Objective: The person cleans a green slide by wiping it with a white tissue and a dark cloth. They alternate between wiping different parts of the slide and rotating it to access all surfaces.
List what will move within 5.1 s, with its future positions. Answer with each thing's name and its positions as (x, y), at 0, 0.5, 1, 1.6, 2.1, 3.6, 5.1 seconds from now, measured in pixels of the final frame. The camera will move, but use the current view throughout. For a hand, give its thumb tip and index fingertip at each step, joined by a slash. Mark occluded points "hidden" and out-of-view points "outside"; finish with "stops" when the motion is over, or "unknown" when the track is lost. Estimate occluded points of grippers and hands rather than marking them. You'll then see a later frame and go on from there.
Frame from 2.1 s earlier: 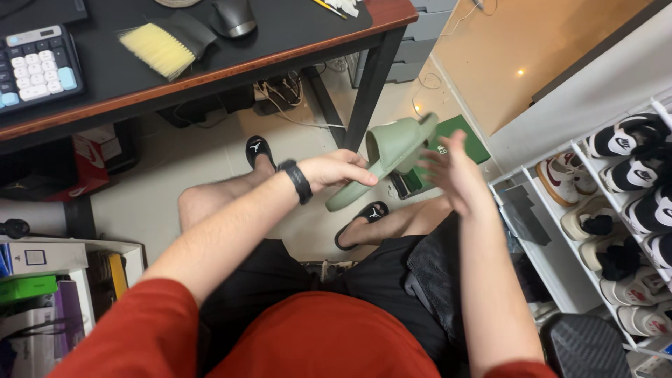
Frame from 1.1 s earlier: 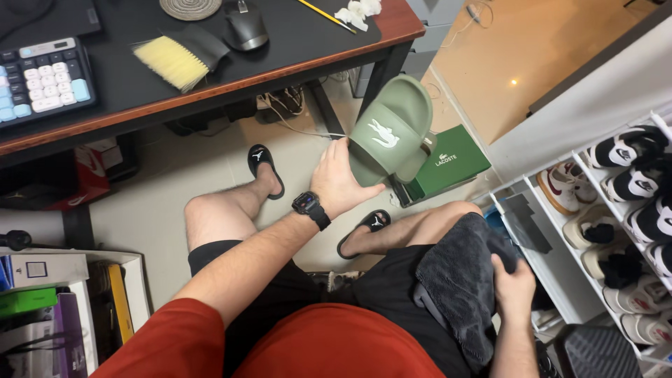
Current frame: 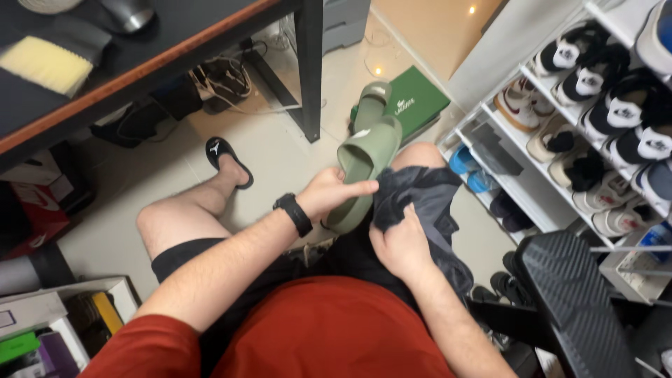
green slide sandal: (365, 170) (301, 121) (235, 122) (224, 107) (231, 91) (244, 94) (250, 93)
crumpled white tissue: outside outside outside outside (306, 134) (302, 87) (274, 124)
dark grey cloth: (420, 215) (410, 218) (249, 166) stops
left hand: (372, 185)/(366, 180) (302, 155)/(292, 136) (246, 158)/(245, 138) (236, 141)/(235, 130) (248, 128)/(250, 107) (258, 129)/(266, 117) (267, 138)/(266, 118)
right hand: (376, 226)/(380, 202) (459, 214)/(489, 208) (344, 109)/(356, 83) outside (307, 122)/(308, 123) (300, 78)/(309, 72) (266, 113)/(276, 115)

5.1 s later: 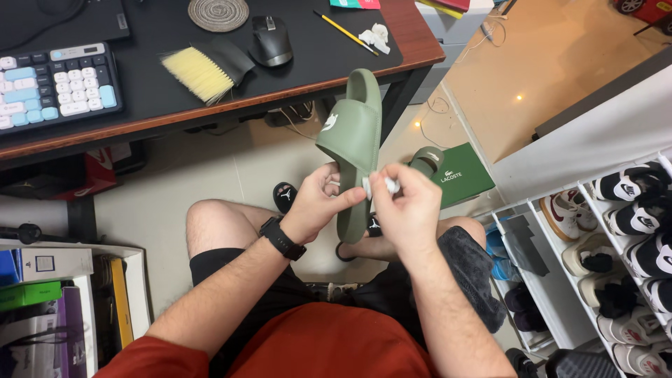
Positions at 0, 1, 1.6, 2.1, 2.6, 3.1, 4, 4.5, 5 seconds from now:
green slide sandal: (355, 145) (380, 114) (399, 98) (405, 85) (400, 85) (396, 88) (388, 90) (399, 104) (392, 107)
crumpled white tissue: (379, 186) (411, 190) (447, 156) (433, 174) (426, 176) (409, 186) (420, 190) (448, 147) (442, 149)
left hand: (361, 192)/(357, 168) (389, 148)/(381, 145) (408, 118)/(400, 134) (418, 113)/(409, 117) (415, 118)/(406, 123) (411, 131)/(399, 114) (401, 142)/(382, 111) (403, 154)/(389, 124) (398, 142)/(393, 136)
right hand: (374, 174)/(382, 178) (411, 183)/(413, 189) (440, 150)/(442, 153) (435, 167)/(441, 174) (426, 166)/(436, 172) (408, 178)/(420, 182) (417, 177)/(424, 187) (443, 137)/(450, 144) (438, 142)/(442, 149)

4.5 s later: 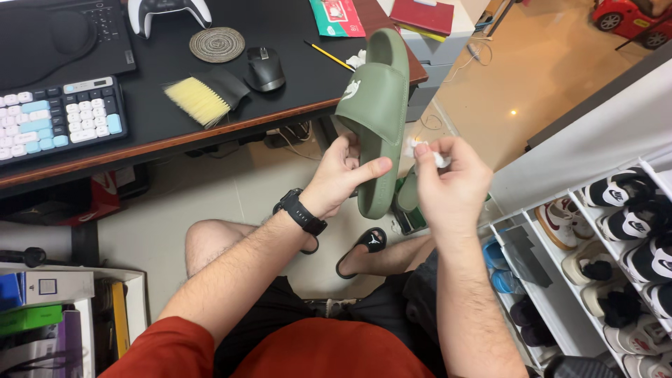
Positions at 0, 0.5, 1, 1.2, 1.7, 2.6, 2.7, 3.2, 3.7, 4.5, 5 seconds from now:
green slide sandal: (379, 116) (374, 118) (363, 103) (372, 105) (362, 103) (354, 105) (358, 106) (362, 113) (370, 122) (378, 148) (384, 168)
crumpled white tissue: (425, 153) (420, 156) (399, 189) (403, 159) (390, 205) (391, 193) (396, 174) (393, 170) (396, 155) (417, 120) (411, 106)
left hand: (384, 162)/(373, 135) (380, 151)/(377, 146) (377, 137)/(370, 131) (384, 145)/(374, 130) (378, 139)/(369, 129) (375, 143)/(356, 125) (379, 147)/(360, 127) (379, 153)/(364, 134) (389, 182)/(368, 140) (389, 208)/(357, 157) (387, 221)/(359, 174)
right hand: (420, 144)/(427, 151) (416, 149)/(420, 156) (397, 180)/(405, 190) (401, 153)/(410, 163) (385, 198)/(395, 206) (388, 187)/(401, 195) (394, 169)/(407, 177) (390, 165)/(405, 173) (393, 149)/(406, 156) (414, 115)/(421, 120) (412, 104)/(421, 111)

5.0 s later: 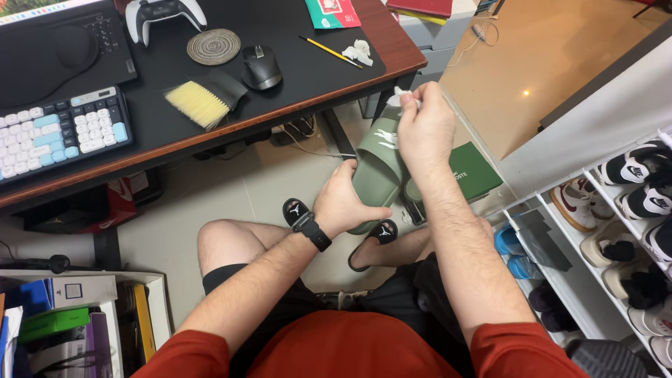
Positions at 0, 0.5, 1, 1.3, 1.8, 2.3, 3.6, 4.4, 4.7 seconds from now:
green slide sandal: (382, 161) (390, 171) (367, 143) (288, 116) (259, 126) (270, 141) (261, 136) stops
crumpled white tissue: (405, 97) (399, 98) (432, 87) (440, 151) (408, 170) (344, 156) (347, 164) (360, 166) (377, 162)
left hand: (389, 214)/(359, 169) (348, 183)/(395, 186) (374, 170)/(388, 155) (325, 138)/(321, 121) (303, 144)/(293, 129) (327, 164)/(314, 147) (308, 154)/(289, 136) (300, 153)/(291, 137) (291, 150)/(296, 137)
right hand: (406, 95)/(415, 101) (404, 95)/(402, 102) (440, 83)/(434, 89) (442, 143)/(442, 147) (404, 163)/(409, 164) (336, 152)/(348, 160) (342, 161)/(353, 165) (352, 160)/(361, 165) (371, 159)/(379, 162)

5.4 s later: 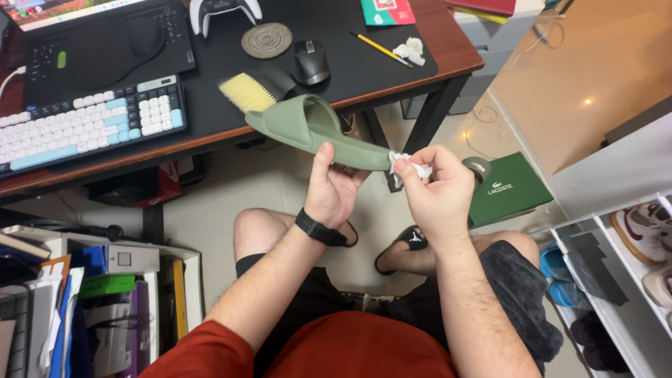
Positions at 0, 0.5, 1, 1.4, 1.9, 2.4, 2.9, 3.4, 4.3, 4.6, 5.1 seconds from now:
green slide sandal: (313, 132) (319, 136) (328, 142) (333, 143) (336, 145) (346, 146) (340, 117) (347, 112) (323, 126) (303, 123) (293, 118)
crumpled white tissue: (407, 166) (398, 174) (418, 176) (387, 181) (410, 180) (398, 181) (441, 167) (444, 173) (416, 156) (444, 76) (441, 45)
left hand: (323, 144)/(347, 139) (316, 146)/(348, 136) (297, 146)/(345, 132) (301, 147)/(356, 135) (297, 147)/(372, 149) (309, 145)/(373, 146) (309, 119)/(353, 106) (321, 118)/(366, 103) (310, 140)/(343, 122) (302, 153)/(335, 120) (302, 155)/(324, 124)
right hand: (402, 163)/(409, 167) (393, 174)/(404, 176) (415, 171)/(423, 171) (379, 176)/(387, 179) (405, 175)/(414, 174) (397, 178)/(403, 178) (444, 157)/(447, 160) (442, 163)/(449, 162) (412, 154)/(418, 154) (446, 77)/(454, 75) (452, 78)/(476, 53)

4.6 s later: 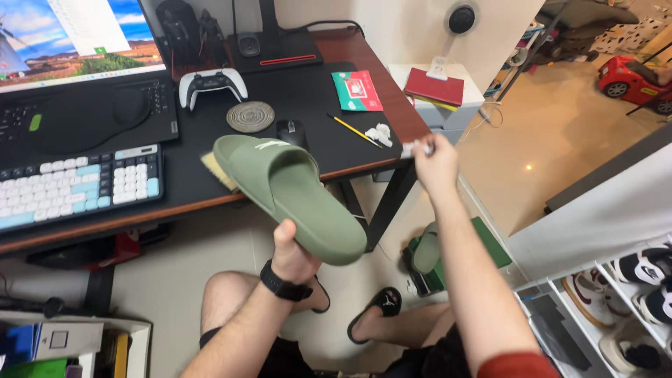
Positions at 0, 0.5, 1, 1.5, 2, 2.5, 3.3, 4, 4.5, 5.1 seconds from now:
green slide sandal: (289, 192) (278, 184) (340, 187) (364, 194) (339, 200) (332, 200) (338, 208) (356, 241) (355, 249) (352, 247)
crumpled white tissue: (415, 148) (411, 123) stops
dark grey cloth: (441, 357) (441, 357) (469, 333) (468, 373) outside (437, 337) outside (488, 376) (485, 377) (494, 377)
left hand: (287, 223)/(318, 188) (286, 222)/(307, 189) (369, 236)/(352, 200) (385, 240)/(367, 204) (377, 229)/(356, 203) (363, 224)/(343, 212) (366, 235)/(350, 211) (387, 266)/(363, 240) (390, 270)/(366, 257) (387, 273)/(367, 252)
right hand: (416, 147)/(424, 145) (421, 147)/(441, 127) (484, 303)/(497, 296) (505, 365)/(513, 373) (507, 371)/(517, 372) (482, 292)/(450, 282) (528, 315)/(485, 299) (431, 301)/(453, 290) (431, 282)/(436, 284) (414, 276)/(419, 273)

